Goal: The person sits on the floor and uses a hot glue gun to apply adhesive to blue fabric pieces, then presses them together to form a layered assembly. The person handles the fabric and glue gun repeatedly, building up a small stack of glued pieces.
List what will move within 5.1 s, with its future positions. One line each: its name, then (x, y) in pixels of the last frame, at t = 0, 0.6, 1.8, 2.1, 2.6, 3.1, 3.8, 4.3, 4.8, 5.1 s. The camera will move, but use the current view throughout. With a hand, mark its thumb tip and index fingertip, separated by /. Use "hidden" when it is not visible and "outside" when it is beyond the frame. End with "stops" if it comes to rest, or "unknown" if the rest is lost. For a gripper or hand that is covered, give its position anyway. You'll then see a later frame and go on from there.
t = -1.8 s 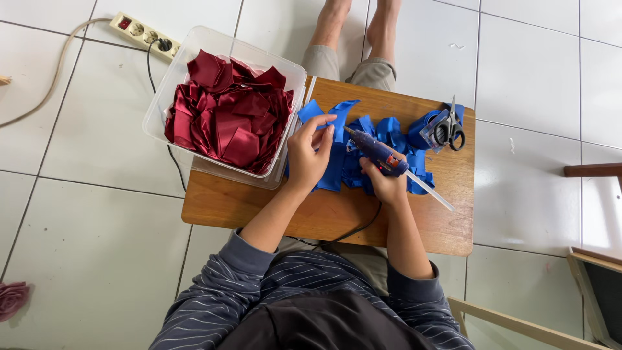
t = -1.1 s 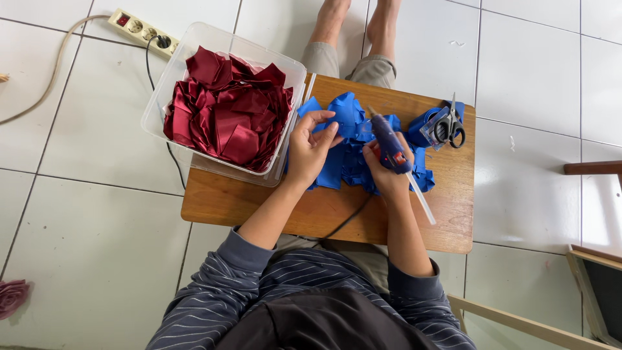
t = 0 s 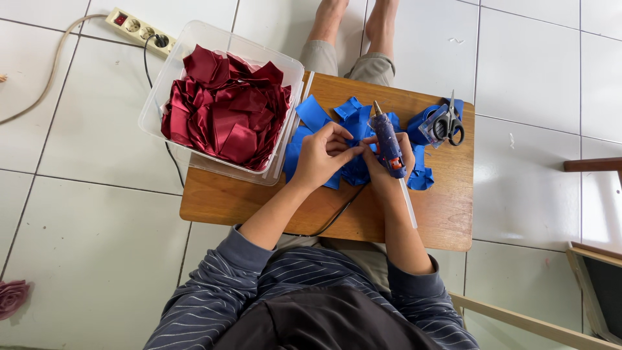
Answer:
dark blue hot glue gun: (387, 142) (393, 138) (380, 144) (381, 144) (402, 135) (388, 143) (390, 139) (389, 139) (392, 139) (406, 133)
blue satin fabric piece: (358, 126) (357, 132) (346, 117) (346, 118) (362, 139) (355, 153) (359, 153) (360, 151) (363, 150) (366, 146)
left hand: (360, 148)/(351, 138) (353, 142)/(339, 140) (336, 124)/(338, 110) (335, 124)/(338, 111) (347, 143)/(361, 131) (350, 138)/(352, 157) (357, 145)/(358, 158) (356, 143)/(356, 153) (357, 141)/(357, 151) (353, 135)/(356, 139)
right hand: (362, 142)/(377, 145) (356, 141)/(372, 146) (360, 153)/(365, 157) (361, 153)/(366, 155) (372, 139)/(383, 144) (363, 144)/(376, 147) (372, 142)/(370, 143) (363, 142)/(378, 147) (371, 137)/(382, 145) (383, 132)/(393, 141)

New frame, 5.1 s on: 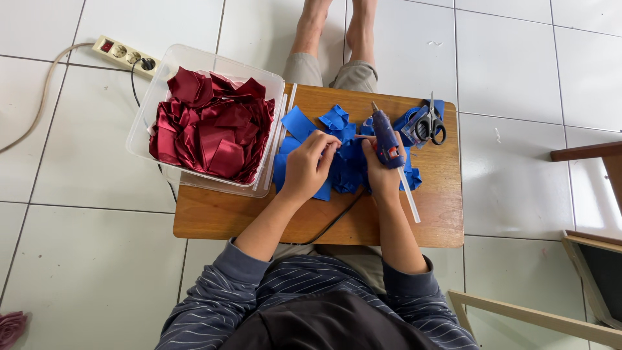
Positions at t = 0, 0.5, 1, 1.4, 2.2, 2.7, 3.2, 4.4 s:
dark blue hot glue gun: (387, 137) (391, 138) (387, 138) (380, 140) (389, 141) (372, 144) (381, 139) (371, 146)
blue satin fabric piece: hidden hidden hidden (322, 147) (330, 135) (326, 139) (339, 145) (337, 165)
left hand: (335, 143)/(338, 146) (318, 133)/(320, 145) (325, 140)/(321, 131) (318, 135)/(325, 136) (317, 132)/(325, 120) (315, 137)/(325, 113) (327, 147)/(334, 120) (334, 152)/(329, 143)
right hand: (365, 137)/(374, 145) (374, 136)/(377, 144) (369, 137)/(374, 144) (356, 141)/(366, 147) (361, 139)/(369, 148) (354, 154)/(358, 160) (357, 142)/(363, 147) (345, 153)/(359, 152)

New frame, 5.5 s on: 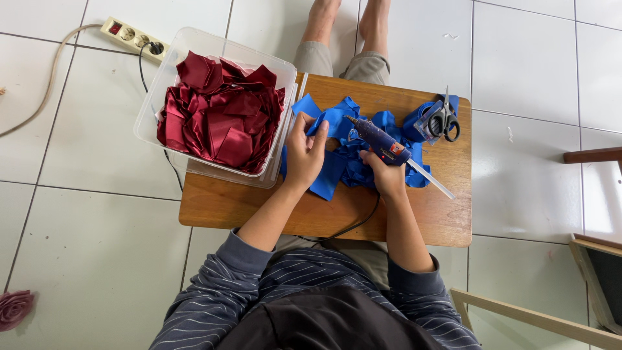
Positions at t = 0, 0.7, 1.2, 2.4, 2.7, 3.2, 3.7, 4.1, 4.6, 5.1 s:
dark blue hot glue gun: (379, 142) (397, 132) (402, 132) (385, 140) (391, 139) (404, 137) (371, 146) (380, 140) (380, 148) (383, 143)
blue satin fabric piece: (332, 123) (345, 127) (354, 141) (343, 149) (356, 146) (352, 125) (338, 107) (337, 107) (349, 119) (355, 133)
left hand: (323, 121)/(319, 132) (330, 123)/(326, 133) (350, 145)/(345, 135) (352, 150)/(342, 138) (349, 143)/(344, 129) (343, 135)/(348, 126) (331, 127)/(335, 113) (332, 125)/(334, 112) (345, 136)/(345, 131) (355, 148)/(349, 139)
right hand: (362, 151)/(366, 155) (369, 136)/(378, 140) (369, 138)/(383, 141) (358, 143)/(373, 146) (366, 138)/(382, 144) (381, 135)/(390, 141) (355, 155)/(362, 158) (365, 145)/(372, 145) (355, 145)/(370, 144) (357, 141)/(372, 141)

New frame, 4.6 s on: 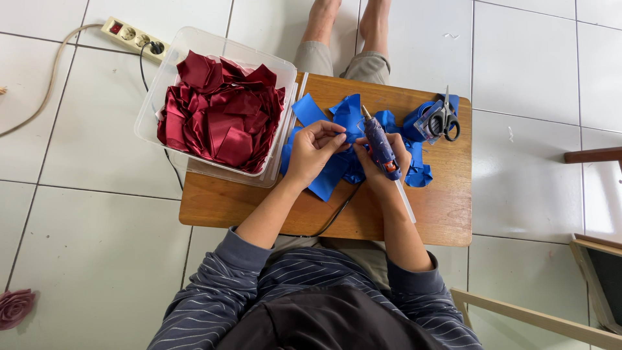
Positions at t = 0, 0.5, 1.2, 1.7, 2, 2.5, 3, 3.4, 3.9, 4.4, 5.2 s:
dark blue hot glue gun: (380, 147) (383, 142) (389, 139) (393, 135) (376, 143) (377, 138) (394, 137) (380, 143) (384, 141) (388, 137) (402, 131)
blue satin fabric piece: (349, 119) (355, 132) (355, 130) (346, 124) (339, 127) (339, 127) (355, 150) (349, 156) (347, 154) (354, 155) (355, 151)
left hand: (345, 136)/(345, 130) (354, 147)/(349, 138) (354, 144)/(340, 136) (337, 129)/(333, 112) (335, 128)/(332, 111) (333, 127)/(336, 114) (345, 146)/(354, 140) (345, 134)/(339, 155) (348, 136)/(348, 153) (349, 140)/(349, 150) (335, 157)/(333, 155)
right hand: (355, 145)/(370, 143) (357, 141)/(372, 140) (360, 137)/(376, 144) (365, 135)/(369, 132) (357, 149)/(363, 155) (358, 146)/(362, 152) (363, 141)/(376, 146) (358, 144)/(371, 148) (362, 146)/(371, 146) (354, 141)/(370, 145) (379, 128)/(382, 137)

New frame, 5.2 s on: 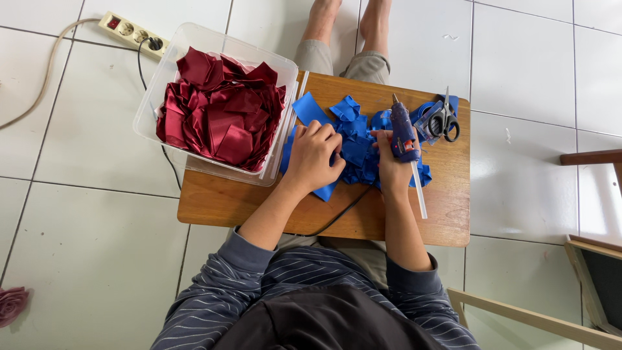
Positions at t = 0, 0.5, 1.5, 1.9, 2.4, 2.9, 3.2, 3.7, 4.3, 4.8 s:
dark blue hot glue gun: (403, 131) (382, 133) (387, 132) (388, 131) (383, 138) (381, 137) (398, 133) (383, 142) (381, 140) (386, 137)
blue satin fabric piece: (328, 183) (336, 160) (343, 156) (331, 134) (337, 135) (339, 135) (353, 146) (350, 154) (347, 160) (336, 132)
left hand: (336, 156)/(334, 154) (339, 128)/(339, 129) (340, 130)/(339, 132) (316, 118)/(311, 116) (332, 125)/(338, 106) (336, 124)/(343, 107) (350, 141)/(349, 123) (341, 132)/(349, 133) (347, 145)/(340, 135) (324, 124)/(322, 127)
right hand: (380, 128)/(384, 137) (364, 134)/(370, 138) (358, 138)/(376, 140) (364, 135)/(377, 137) (365, 144)/(369, 154) (364, 140)/(365, 147) (365, 136)/(380, 139) (366, 145)/(375, 145) (355, 143)/(370, 144) (370, 137)/(372, 148)

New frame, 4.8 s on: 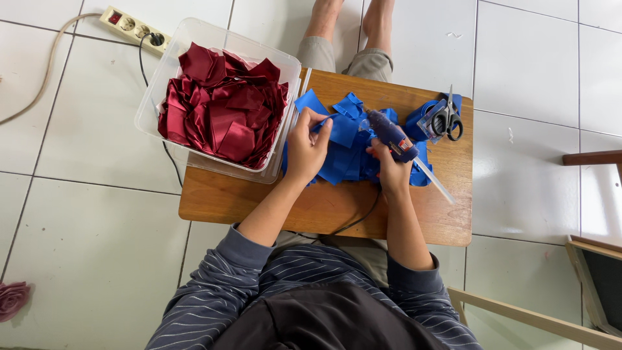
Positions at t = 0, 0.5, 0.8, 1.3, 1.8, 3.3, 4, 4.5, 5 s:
dark blue hot glue gun: (390, 135) (382, 135) (397, 130) (400, 133) (385, 142) (377, 143) (391, 141) (386, 142) (390, 137)
blue satin fabric piece: (340, 130) (336, 121) (354, 128) (357, 140) (350, 146) (338, 105) (346, 111) (356, 121) (358, 123)
left hand: (327, 122)/(325, 124) (322, 117)/(318, 120) (339, 121)/(333, 125) (351, 135)/(354, 128) (344, 128)/(352, 135) (330, 122)/(337, 106) (337, 129)/(341, 118) (349, 140)/(352, 132) (353, 142)/(351, 136)
right hand: (373, 136)/(376, 147) (364, 141)/(367, 143) (365, 136)/(377, 136) (366, 135)/(384, 137) (367, 143)/(375, 143) (357, 151)/(364, 159) (360, 143)/(380, 141) (359, 141)/(379, 144) (358, 138)/(379, 132)

